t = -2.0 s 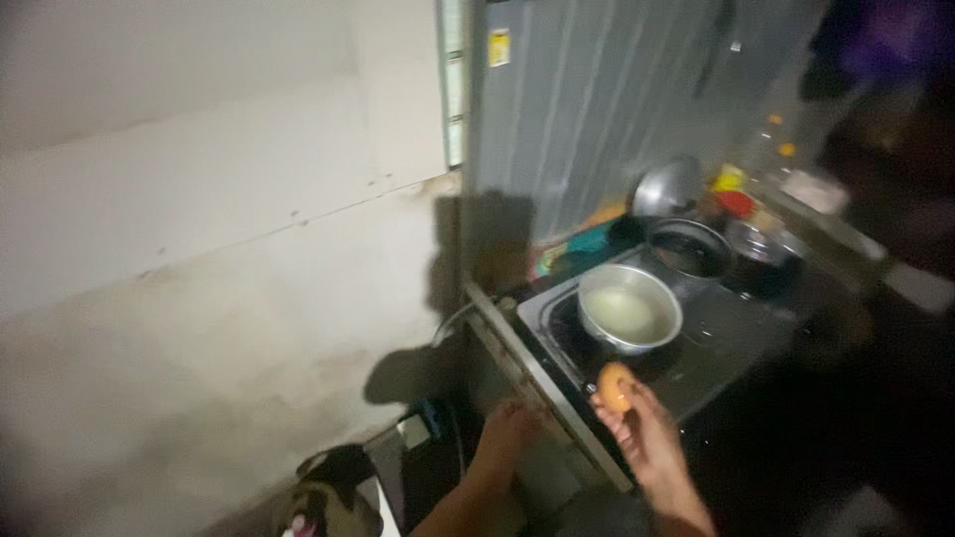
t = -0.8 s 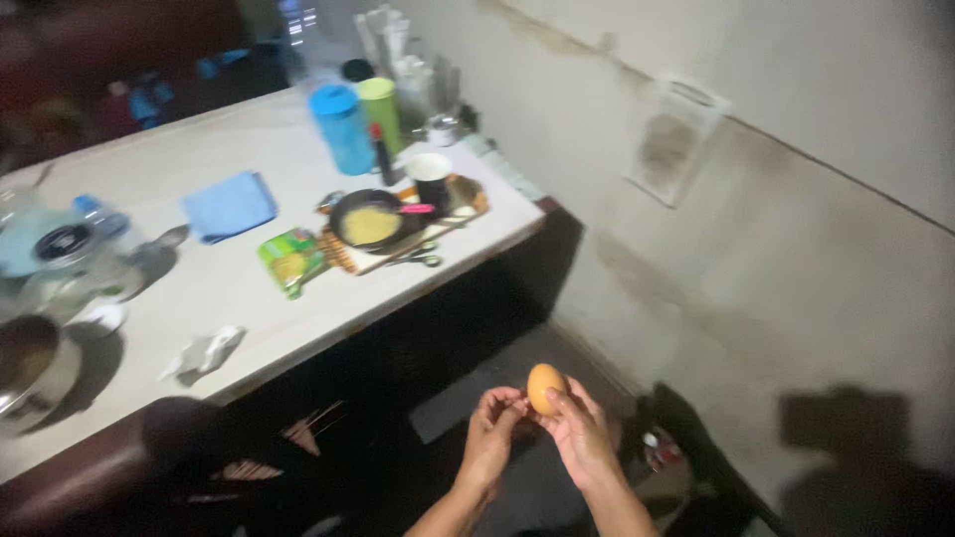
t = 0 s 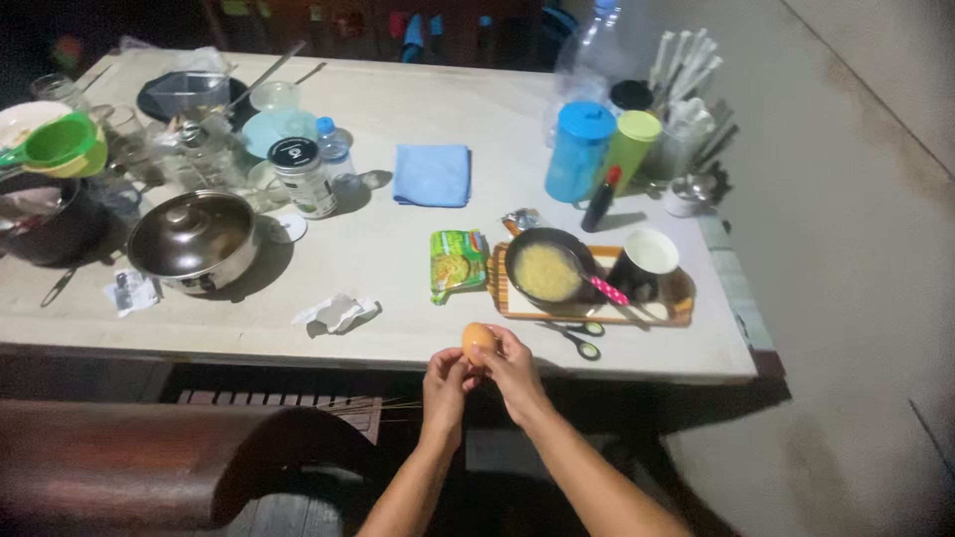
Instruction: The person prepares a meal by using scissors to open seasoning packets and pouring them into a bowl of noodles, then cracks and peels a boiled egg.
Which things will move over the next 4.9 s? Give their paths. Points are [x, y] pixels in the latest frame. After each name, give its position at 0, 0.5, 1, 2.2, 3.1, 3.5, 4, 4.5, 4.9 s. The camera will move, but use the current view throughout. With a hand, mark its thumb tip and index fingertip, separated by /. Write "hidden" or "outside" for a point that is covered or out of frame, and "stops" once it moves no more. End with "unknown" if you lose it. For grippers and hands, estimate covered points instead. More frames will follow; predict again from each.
brown egg: [477, 343] [490, 283] [496, 278] [449, 224] stops
crumpled white tissue: [339, 315] [339, 315] [339, 315] [447, 273] [457, 240] [467, 238] [465, 261] [461, 255] [461, 255]
small silver seasoning packet: [521, 222] [521, 222] [521, 222] [521, 222] [521, 222] [521, 222] [521, 222] [521, 222] [511, 150]
left hand: [463, 357]/[463, 352] [481, 300]/[473, 290] [491, 324]/[483, 297] [430, 260]/[429, 256] [458, 228]/[470, 241] [462, 236]/[478, 247] [462, 263]/[462, 254] [489, 193]/[489, 186] [499, 208]/[493, 187]
right hand: [476, 349]/[480, 329] [484, 286]/[499, 260] [492, 281]/[501, 252] [451, 266]/[457, 274] [469, 252]/[461, 246] [477, 244]/[470, 242] [465, 266]/[466, 264] [489, 274]/[489, 259] [531, 304]/[530, 290]

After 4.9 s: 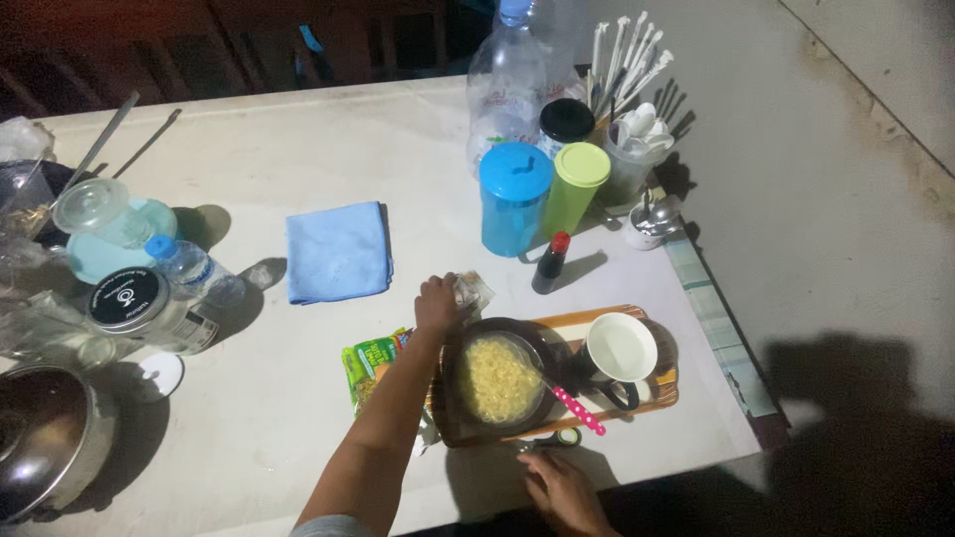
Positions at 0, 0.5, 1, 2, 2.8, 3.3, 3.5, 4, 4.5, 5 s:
black-handled scissors: [546, 443] [546, 443] [542, 456] [541, 506] [419, 464] [431, 443] [433, 442] [432, 427] [390, 459] [429, 475]
small silver seasoning packet: [467, 292] [413, 287] [397, 309] [369, 432] [401, 502] [400, 481] [404, 480] [341, 457] [276, 492] [344, 446]
clear oil and sauce sachet: hidden [428, 305] [407, 326] stops
left hand: [466, 309]/[455, 280] [423, 300]/[408, 293] [392, 310]/[386, 312] [359, 410]/[362, 404] [416, 493]/[409, 472] [410, 476]/[401, 450] [407, 473]/[406, 459] [371, 454]/[348, 433] [303, 470]/[292, 465] [363, 438]/[362, 427]
right hand: [528, 481]/[525, 457] [553, 474]/[559, 440] [564, 479]/[560, 434] [554, 518]/[545, 494] [433, 492]/[434, 456] [433, 473]/[440, 437] [438, 469]/[441, 434] [436, 448]/[442, 415] [397, 479]/[401, 453] [416, 503]/[430, 468]

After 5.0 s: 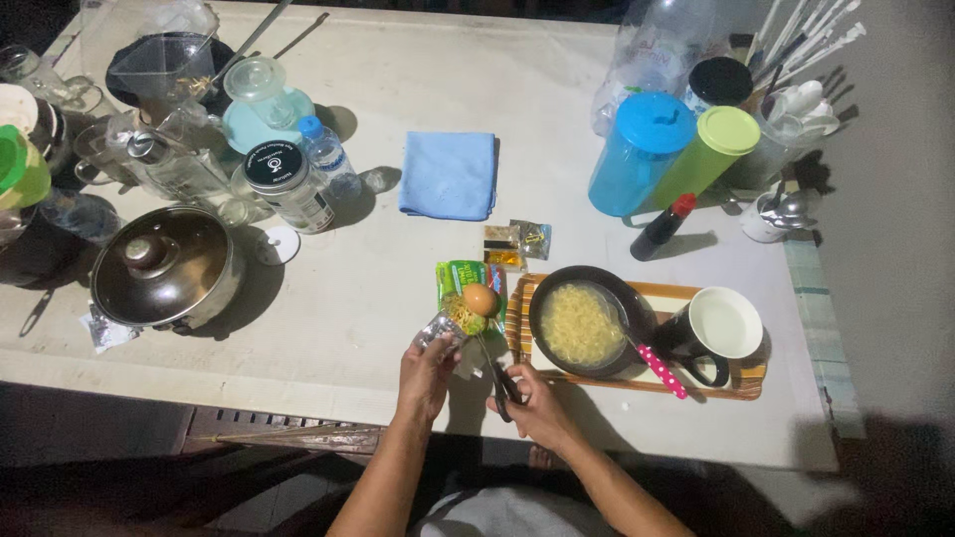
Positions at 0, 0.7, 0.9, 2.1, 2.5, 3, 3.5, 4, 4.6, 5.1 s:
black-handled scissors: [500, 383] [487, 365] [486, 364] [480, 353] [492, 372] [493, 378] [493, 376] [492, 374] hidden hidden
small silver seasoning packet: [439, 333] [451, 320] [449, 320] [448, 327] [464, 314] [520, 312] [561, 315] [565, 293] [600, 303] [571, 299]
left hand: [449, 335]/[447, 327] [456, 325]/[454, 317] [454, 325]/[454, 317] [444, 322]/[448, 318] [466, 313]/[469, 314] [519, 315]/[525, 304] [557, 324]/[552, 305] [564, 301]/[555, 285] [591, 307]/[588, 292] [560, 300]/[568, 285]
right hand: [487, 401]/[501, 378] [476, 382]/[489, 364] [477, 383]/[489, 369] [469, 366]/[483, 360] [496, 383]/[505, 363] [498, 372]/[497, 359] [495, 374]/[500, 366] [496, 372]/[496, 367] [492, 372]/[497, 353] [491, 363]/[496, 352]

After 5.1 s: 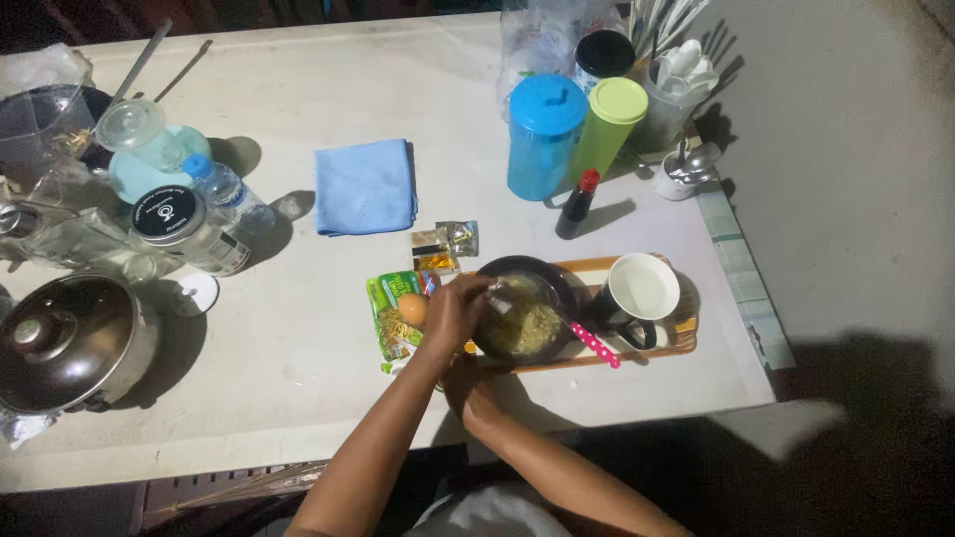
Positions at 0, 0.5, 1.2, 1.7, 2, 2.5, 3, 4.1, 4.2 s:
black-handled scissors: hidden [455, 390] [497, 399] [503, 407] [502, 410] [497, 399] [504, 385] [500, 367] [482, 355]
small silver seasoning packet: [497, 292] [497, 281] [436, 303] [399, 317] [383, 337] [400, 334] hidden hidden hidden
larger silver seasoning packet: [458, 239] [458, 239] [458, 239] [458, 239] [458, 239] [458, 239] [459, 240] [417, 264] [420, 307]
left hand: [486, 296]/[492, 279] [501, 279]/[502, 271] [517, 286]/[523, 275] [401, 326]/[398, 326] [380, 346]/[363, 341] [389, 336]/[365, 332] [432, 254]/[433, 246] [403, 270]/[406, 268] [405, 316]/[406, 317]
right hand: [441, 369]/[445, 357] [455, 357]/[443, 353] [506, 418]/[504, 399] [508, 421]/[504, 397] [506, 416]/[505, 390] [500, 411]/[499, 387] [508, 404]/[506, 382] [492, 376]/[496, 355] [481, 373]/[481, 354]

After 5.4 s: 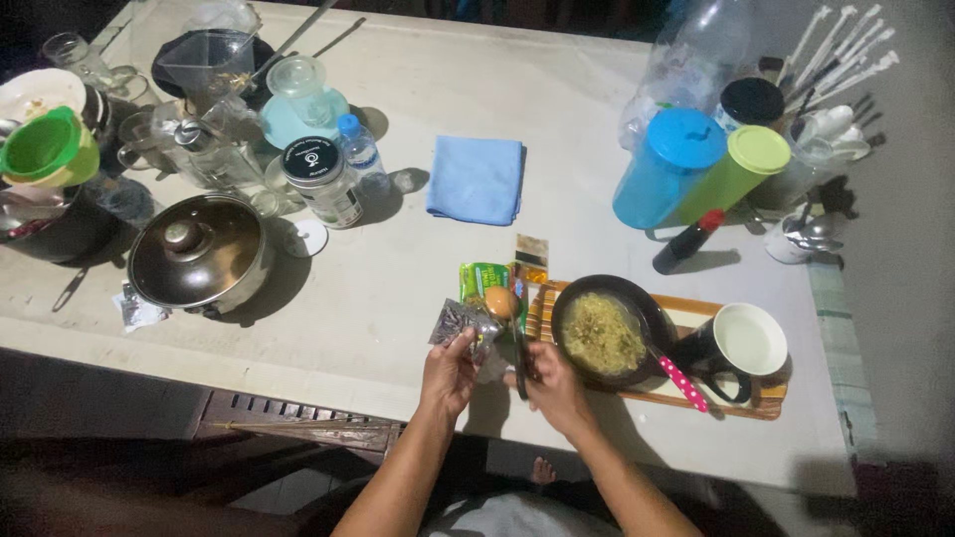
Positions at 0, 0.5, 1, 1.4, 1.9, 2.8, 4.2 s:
black-handled scissors: [521, 362] [513, 372] [507, 367] [496, 353] [489, 343] [502, 370] [517, 384]
larger silver seasoning packet: [464, 327] [474, 316] [468, 315] [467, 311] [460, 308] [466, 300] [614, 303]
left hand: [471, 331]/[472, 330] [482, 323]/[480, 320] [475, 319]/[469, 314] [474, 319]/[470, 313] [467, 313]/[464, 312] [471, 316]/[471, 309] [593, 306]/[596, 295]
right hand: [507, 378]/[520, 353] [499, 393]/[515, 367] [496, 386]/[509, 367] [485, 371]/[501, 358] [474, 356]/[492, 346] [502, 384]/[503, 371] [621, 310]/[619, 300]

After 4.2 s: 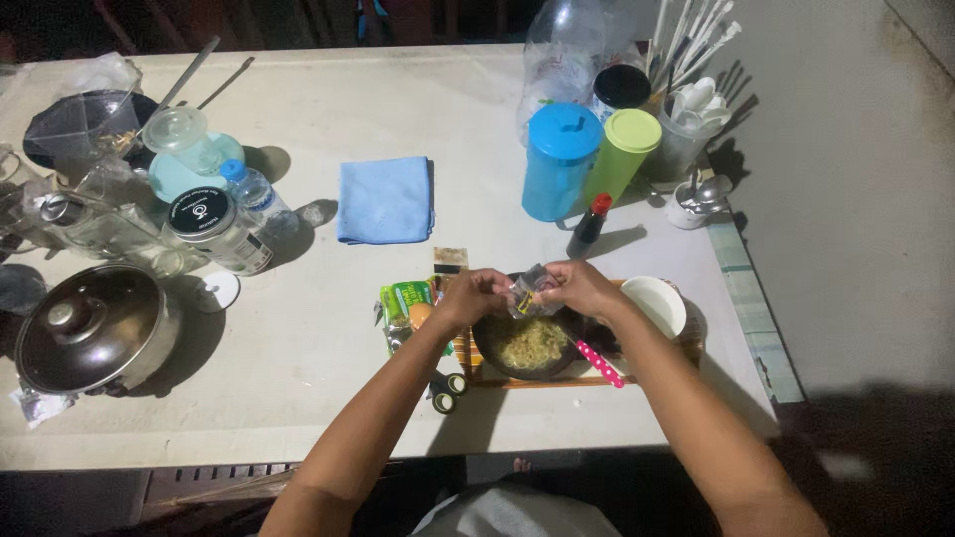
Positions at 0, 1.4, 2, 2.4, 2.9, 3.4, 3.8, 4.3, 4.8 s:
larger silver seasoning packet: [527, 294] [528, 309] [523, 274] [534, 274] [509, 303] [539, 304] [512, 307] [522, 283] [540, 309]
left hand: [510, 301]/[511, 290] [520, 317]/[520, 311] [512, 273]/[512, 266] [524, 276]/[524, 269] [499, 303]/[496, 299] [526, 306]/[528, 295] [501, 313]/[503, 302] [513, 290]/[511, 278] [534, 316]/[541, 300]
right hand: [536, 300]/[534, 291] [541, 316]/[550, 312] [530, 277]/[536, 268] [542, 276]/[545, 268] [520, 306]/[521, 302] [551, 308]/[554, 300] [523, 314]/[527, 304] [530, 290]/[534, 279] [547, 315]/[549, 308]

